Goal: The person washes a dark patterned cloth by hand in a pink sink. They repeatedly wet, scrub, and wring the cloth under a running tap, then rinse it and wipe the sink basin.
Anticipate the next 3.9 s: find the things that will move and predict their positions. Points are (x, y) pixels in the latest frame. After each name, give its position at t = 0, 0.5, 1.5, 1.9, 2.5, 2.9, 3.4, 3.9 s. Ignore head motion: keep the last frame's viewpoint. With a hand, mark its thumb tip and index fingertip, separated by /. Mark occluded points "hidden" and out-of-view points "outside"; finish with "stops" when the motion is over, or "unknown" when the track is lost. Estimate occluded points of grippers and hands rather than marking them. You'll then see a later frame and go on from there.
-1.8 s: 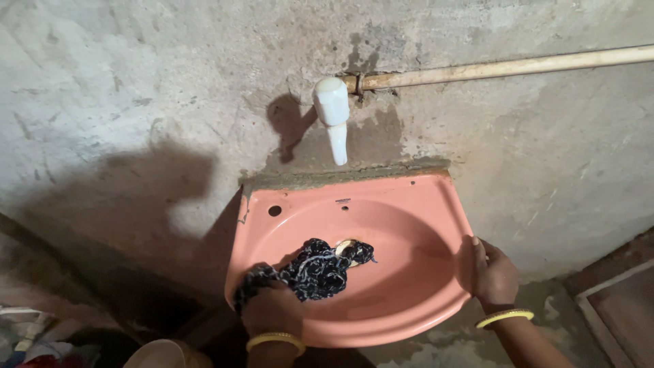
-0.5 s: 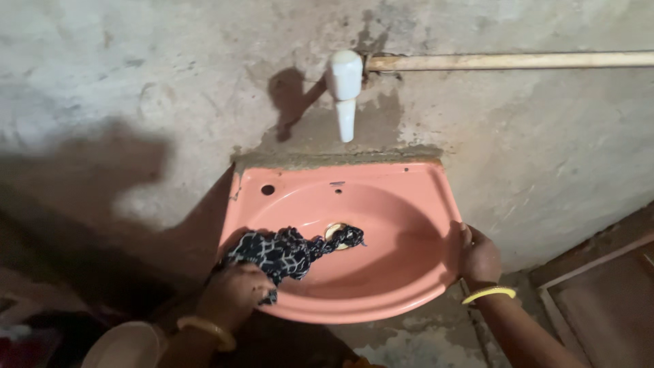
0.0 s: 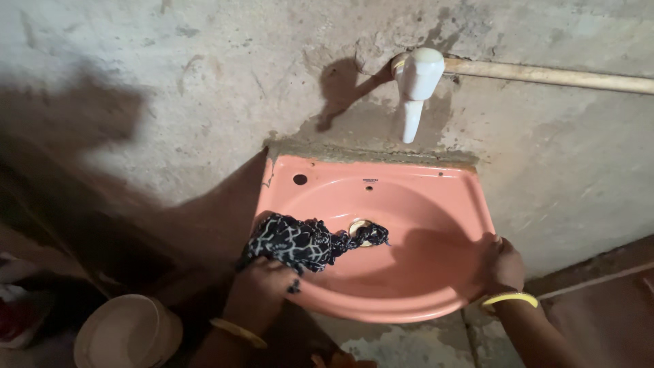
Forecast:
dark patterned cloth: (294, 244) (307, 251) (336, 266) (342, 262) (376, 261) (346, 261) (346, 255) (375, 257)
left hand: (288, 282)/(290, 281) (309, 295)/(314, 280) (338, 344)/(353, 313) (377, 326)/(387, 306) (430, 297)/(438, 286) (324, 290)/(318, 296) (353, 295)/(348, 302) (452, 280)/(447, 270)
right hand: (493, 236)/(492, 241) (493, 236)/(492, 240) (494, 238)/(493, 239) (498, 237)/(491, 239) (494, 239)/(492, 239) (496, 240)/(492, 239) (502, 243)/(492, 247) (509, 245)/(494, 244)

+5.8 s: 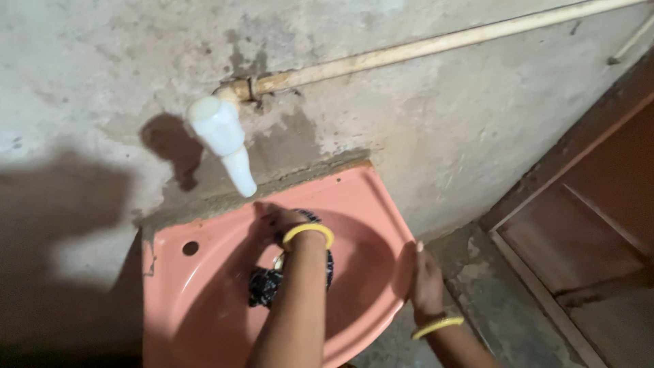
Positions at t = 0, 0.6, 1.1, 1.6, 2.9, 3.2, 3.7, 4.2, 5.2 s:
dark patterned cloth: (274, 278) (304, 275) (304, 290) hidden (222, 305) (271, 296) (273, 258) (258, 239) (252, 246)
left hand: (283, 239)/(274, 225) (376, 218)/(360, 221) (284, 295)/(288, 282) unknown
right hand: (420, 243)/(407, 252) (422, 249)/(415, 244) (421, 246)/(416, 245) (421, 241)/(422, 233) stops

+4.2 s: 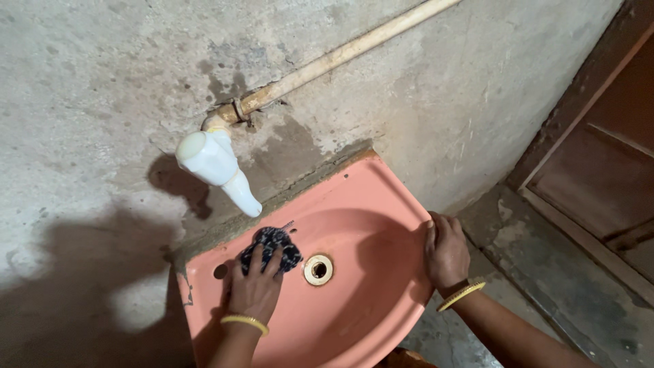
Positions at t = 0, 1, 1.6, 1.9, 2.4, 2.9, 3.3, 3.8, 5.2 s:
dark patterned cloth: (271, 249) (266, 257) (244, 243) (246, 243) (282, 237) (263, 241) (241, 253) (242, 255) (166, 269)
left hand: (273, 282)/(275, 271) (267, 291)/(272, 274) (281, 260)/(255, 242) (272, 262)/(256, 230) (281, 264)/(290, 233) (269, 264)/(279, 243) (244, 272)/(251, 243) (255, 277)/(259, 253) (193, 282)/(184, 255)

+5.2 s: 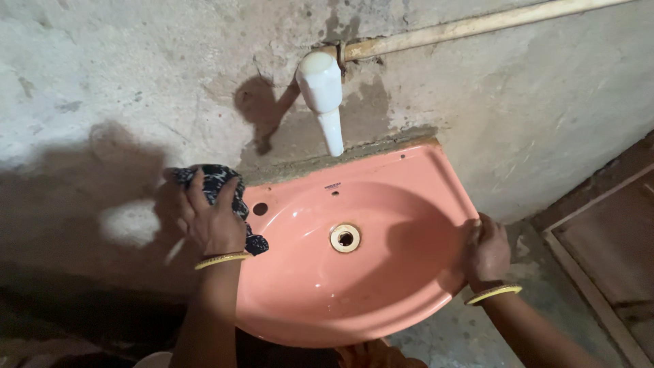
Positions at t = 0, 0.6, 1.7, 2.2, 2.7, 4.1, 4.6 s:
dark patterned cloth: (218, 192) (246, 203) (249, 261) (275, 191) (341, 173) (427, 153) (448, 196)
left hand: (237, 213)/(237, 184) (262, 242)/(255, 209) (255, 290)/(259, 261) (292, 210)/(287, 190) (358, 192)/(359, 177) (438, 174)/(440, 147) (445, 225)/(465, 207)

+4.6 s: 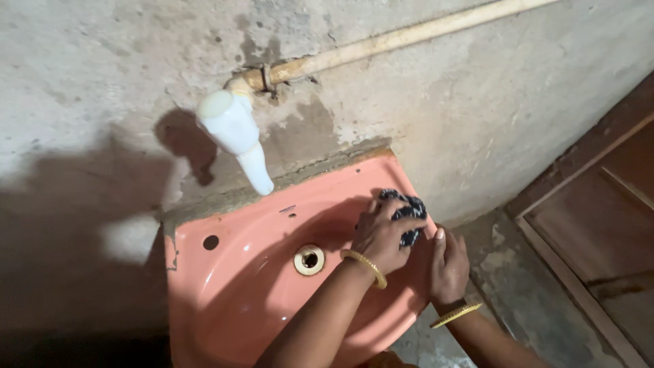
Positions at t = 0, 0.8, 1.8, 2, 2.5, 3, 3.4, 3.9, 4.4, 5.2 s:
dark patterned cloth: (404, 213) (257, 230) (204, 263) (198, 279) (261, 317) (232, 274) (248, 292) (231, 292) (298, 228) (294, 260)
left hand: (403, 243)/(421, 223) (250, 260)/(268, 244) (212, 288)/(214, 262) (206, 308)/(211, 282) (258, 332)/(268, 304) (248, 299)/(249, 290) (262, 303)/(267, 290) (247, 322)/(247, 307) (314, 248)/(317, 238) (295, 259)/(285, 240)

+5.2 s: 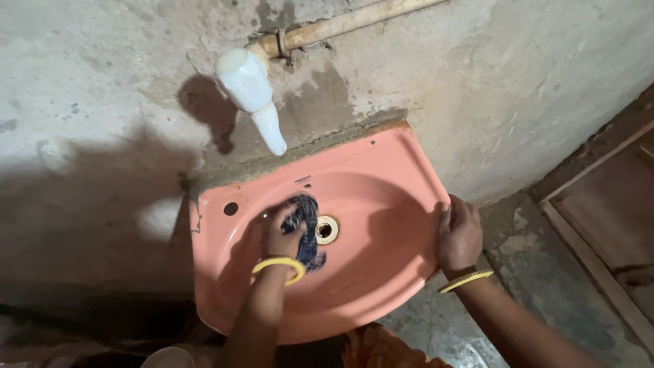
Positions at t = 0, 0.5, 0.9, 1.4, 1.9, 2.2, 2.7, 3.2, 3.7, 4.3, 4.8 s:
dark patterned cloth: (305, 227) (332, 197) (323, 199) (370, 198) (348, 186) (390, 211) (390, 203) (384, 206) (395, 226) (372, 256) (334, 287)
left hand: (305, 226)/(296, 208) (332, 189)/(316, 179) (329, 196)/(302, 188) (372, 207)/(352, 187) (351, 184)/(327, 174) (390, 218)/(387, 195) (394, 203)/(384, 187) (394, 214)/(387, 192) (396, 235)/(400, 216) (374, 256)/(378, 243) (338, 288)/(344, 273)
right hand: (444, 204)/(450, 195) (446, 203)/(450, 196) (459, 205)/(452, 209) (457, 204)/(450, 207) (454, 203)/(445, 213) (456, 204)/(444, 212) (451, 207)/(441, 199) (454, 205)/(442, 196) (454, 206)/(444, 199) (454, 204)/(451, 201) (453, 201)/(456, 202)

